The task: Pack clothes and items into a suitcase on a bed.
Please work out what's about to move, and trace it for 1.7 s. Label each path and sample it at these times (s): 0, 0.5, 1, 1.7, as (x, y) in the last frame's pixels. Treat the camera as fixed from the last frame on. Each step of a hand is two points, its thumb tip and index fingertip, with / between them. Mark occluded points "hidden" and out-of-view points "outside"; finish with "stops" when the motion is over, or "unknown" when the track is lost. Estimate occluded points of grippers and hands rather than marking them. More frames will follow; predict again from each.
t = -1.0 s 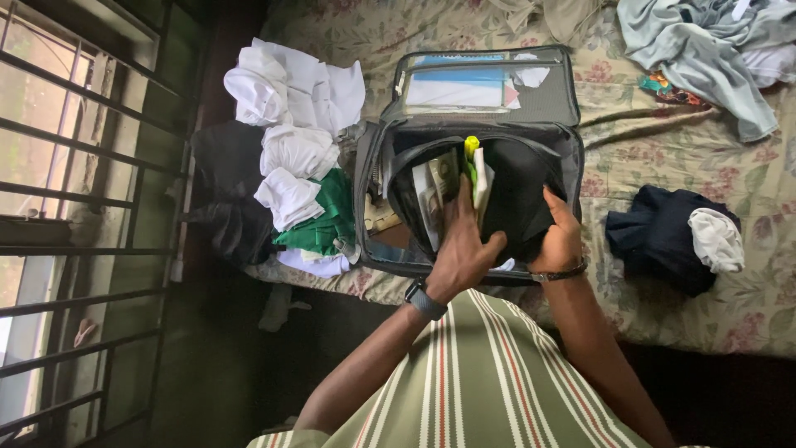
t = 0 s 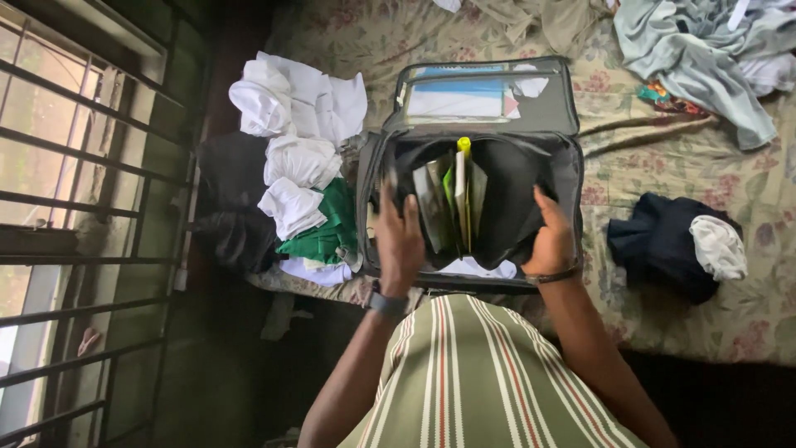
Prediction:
black zippered pouch: (470, 202) (451, 210) (477, 203) (496, 179)
left hand: (409, 197)/(393, 176) (448, 208)/(419, 181) (421, 196)/(442, 179) (461, 254)/(460, 255)
right hand: (543, 201)/(526, 190) (499, 203)/(467, 176) (499, 197)/(486, 193) (496, 198)/(502, 180)

